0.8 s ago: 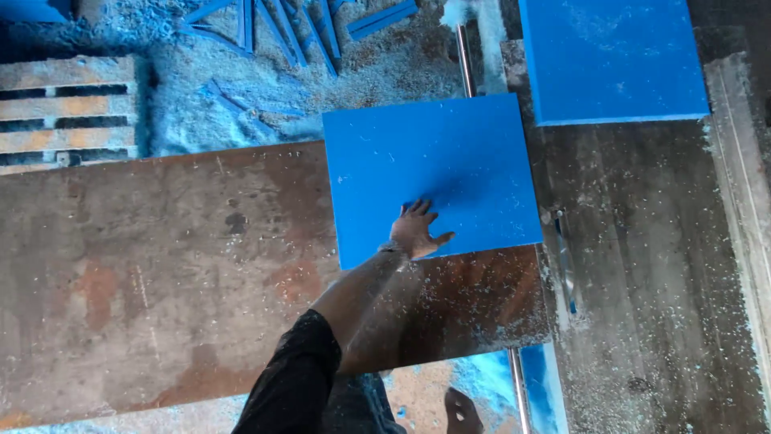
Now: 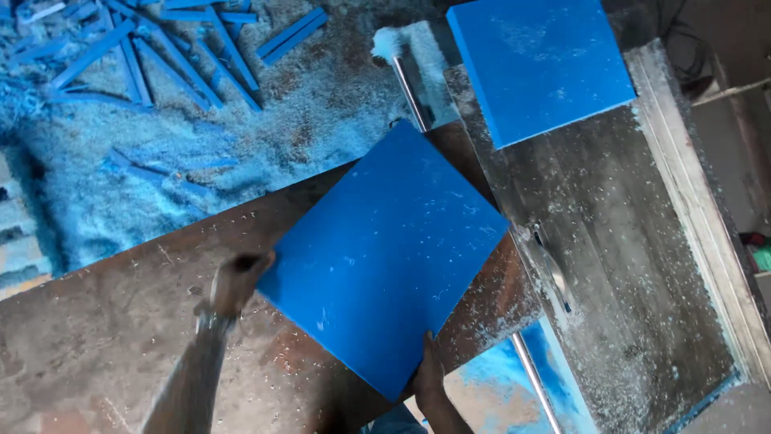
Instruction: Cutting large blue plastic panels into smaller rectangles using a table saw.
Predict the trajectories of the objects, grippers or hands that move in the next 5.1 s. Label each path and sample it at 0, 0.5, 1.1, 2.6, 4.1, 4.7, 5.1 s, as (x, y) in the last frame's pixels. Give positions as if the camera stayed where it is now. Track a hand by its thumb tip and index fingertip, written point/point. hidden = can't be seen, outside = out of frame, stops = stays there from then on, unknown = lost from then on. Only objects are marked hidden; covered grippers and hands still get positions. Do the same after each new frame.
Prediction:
blue plastic panel: (383, 257) (340, 309) (483, 360) (651, 341) stops
blue plastic panel: (545, 60) (545, 60) (545, 60) (545, 60) (542, 55) (387, 159) (132, 285)
rusty metal sliding saw table: (235, 332) (193, 257) stops
left hand: (271, 257)/(262, 262) (233, 328)/(248, 338) (430, 378)/(412, 371) (523, 398)/(517, 395) (460, 42)/(451, 52) (304, 228)/(299, 228) (3, 307)/outside
right hand: (432, 335)/(421, 342) (415, 382)/(428, 395) outside outside unknown

